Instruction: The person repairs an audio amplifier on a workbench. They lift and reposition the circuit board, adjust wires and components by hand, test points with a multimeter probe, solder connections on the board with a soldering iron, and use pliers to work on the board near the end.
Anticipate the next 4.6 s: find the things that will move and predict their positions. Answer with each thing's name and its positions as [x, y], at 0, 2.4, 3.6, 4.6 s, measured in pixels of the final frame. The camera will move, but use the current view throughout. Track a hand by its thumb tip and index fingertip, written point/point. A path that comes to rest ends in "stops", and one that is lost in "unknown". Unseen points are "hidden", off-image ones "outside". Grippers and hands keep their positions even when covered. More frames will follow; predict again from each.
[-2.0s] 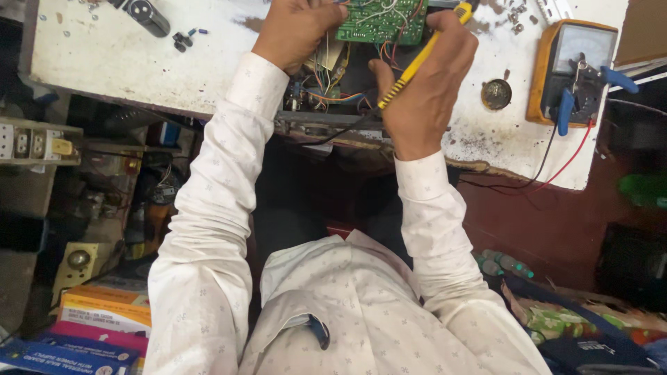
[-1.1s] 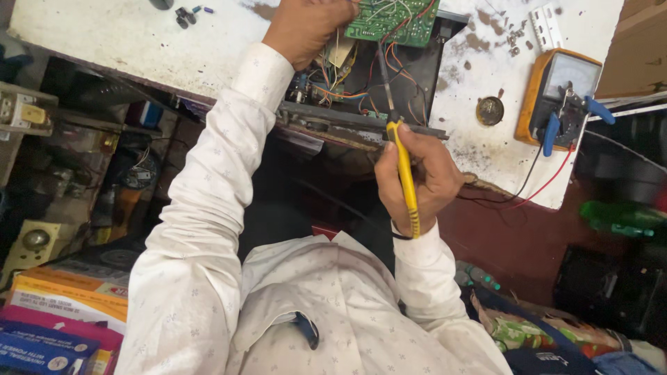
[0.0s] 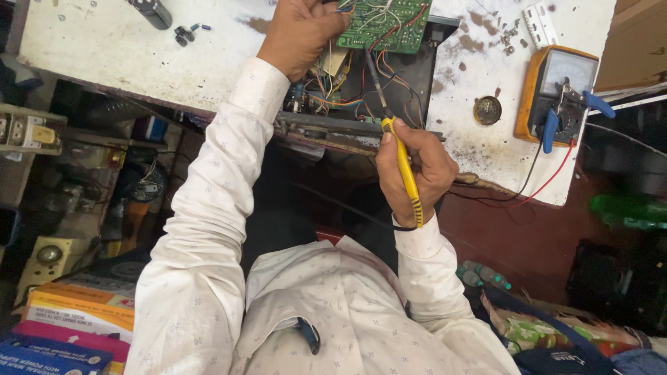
yellow soldering iron: [391, 130] [437, 167] [385, 130] [386, 127]
left hand: [349, 20]/[351, 0] [339, 24]/[335, 23] [343, 23]/[345, 5] [343, 22]/outside
right hand: [389, 135]/[399, 125] [444, 175]/[451, 171] [385, 132]/[393, 126] [388, 128]/[394, 126]

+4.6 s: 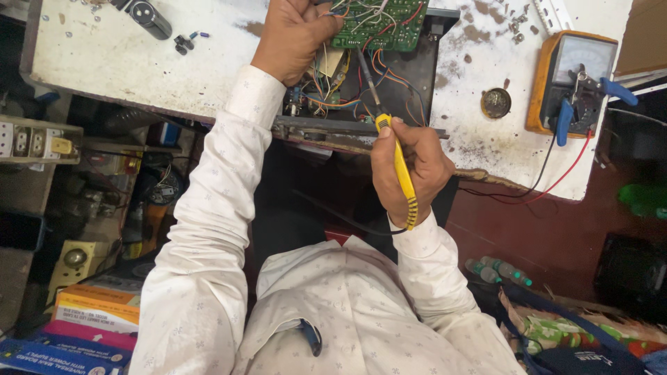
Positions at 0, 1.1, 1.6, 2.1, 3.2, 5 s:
yellow soldering iron: [386, 128] [477, 189] [485, 207] [416, 161] [389, 127] [498, 209]
right hand: [387, 129]/[394, 127] [503, 197]/[491, 197] [502, 217]/[489, 211] [421, 169]/[430, 159] [391, 132]/[397, 123] [516, 213]/[505, 203]

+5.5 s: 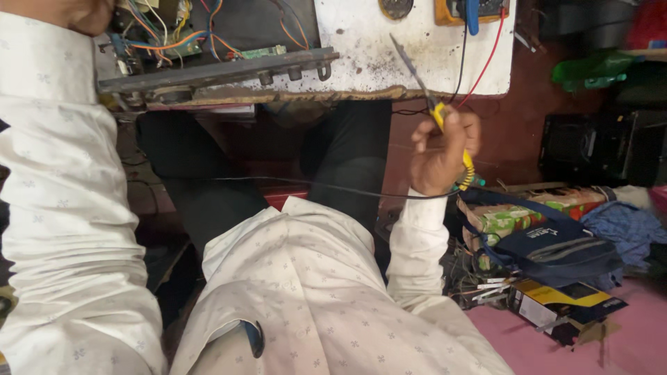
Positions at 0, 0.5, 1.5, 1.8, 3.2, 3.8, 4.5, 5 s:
yellow soldering iron: [441, 115] [447, 60] [271, 57] [267, 58] [268, 57] [266, 56] [354, 84] [421, 110]
right hand: [456, 117]/[447, 118] [455, 49]/[452, 63] [275, 64]/[279, 51] [273, 64]/[277, 54] [273, 60]/[278, 48] [271, 60]/[276, 47] [374, 87]/[372, 88] [441, 114]/[431, 112]

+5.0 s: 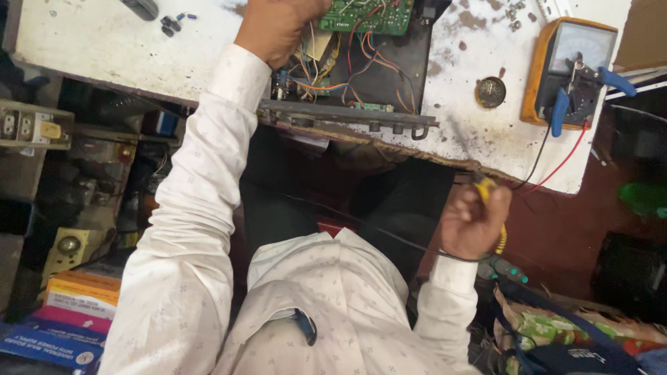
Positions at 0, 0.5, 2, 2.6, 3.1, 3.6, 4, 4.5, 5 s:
yellow soldering iron: [485, 187] [376, 116] [372, 115] [410, 127] [490, 201] [383, 119] [378, 110] [377, 110] [403, 110]
left hand: [327, 6]/[322, 8] [330, 4]/outside [331, 7]/[326, 0] [329, 8]/[322, 4] [328, 5]/[317, 11] outside/[317, 3] [333, 1]/[323, 0] [333, 2]/[322, 3] [332, 2]/outside
right hand: [504, 196]/[494, 191] [375, 121]/[383, 113] [374, 119]/[381, 115] [421, 136]/[422, 135] [504, 204]/[490, 196] [386, 126]/[392, 119] [381, 116]/[388, 108] [381, 114]/[388, 108] [416, 111]/[415, 115]

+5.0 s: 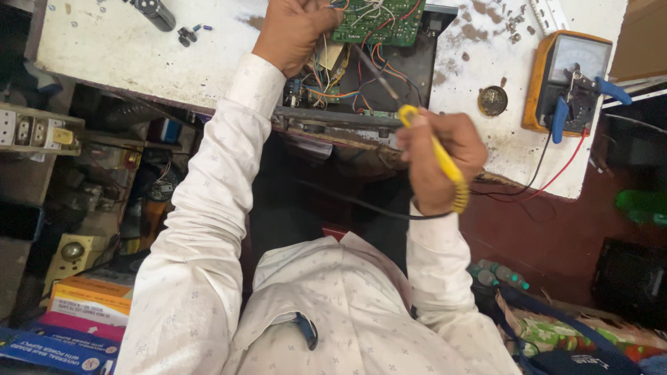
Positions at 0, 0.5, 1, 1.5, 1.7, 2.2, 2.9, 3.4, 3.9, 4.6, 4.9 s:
yellow soldering iron: [411, 118] [491, 211] [420, 153] [388, 121] stops
left hand: [340, 15]/[338, 5] [338, 14]/[325, 19] [338, 15]/[335, 3] [340, 17]/outside stops
right hand: [423, 119]/[422, 122] [509, 214]/[495, 209] [426, 163]/[436, 153] [390, 126]/[395, 118] [388, 127]/[393, 119] [388, 126]/[393, 118] [390, 124]/[394, 117] stops

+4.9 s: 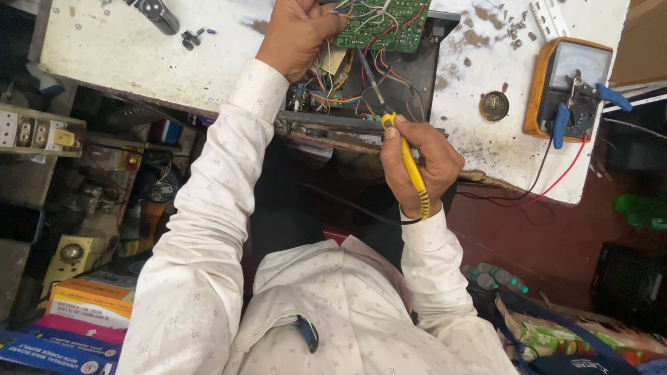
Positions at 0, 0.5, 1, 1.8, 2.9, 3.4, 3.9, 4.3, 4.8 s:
yellow soldering iron: [391, 125] [392, 128] [393, 125] [394, 127] [466, 161] [491, 205] [443, 165] [388, 129] [389, 128]
left hand: [345, 21]/outside [345, 22]/outside [345, 23]/[348, 3] [344, 21]/[348, 0] [344, 23]/outside [339, 21]/[333, 24] [341, 18]/[327, 24] [347, 18]/[344, 6] [344, 23]/[341, 13]
right hand: [394, 127]/[399, 121] [395, 129]/[402, 124] [396, 129]/[402, 123] [399, 130]/[404, 123] [482, 165]/[476, 166] [507, 210]/[496, 205] [454, 172]/[458, 168] [390, 135]/[397, 125] [391, 132]/[397, 124]

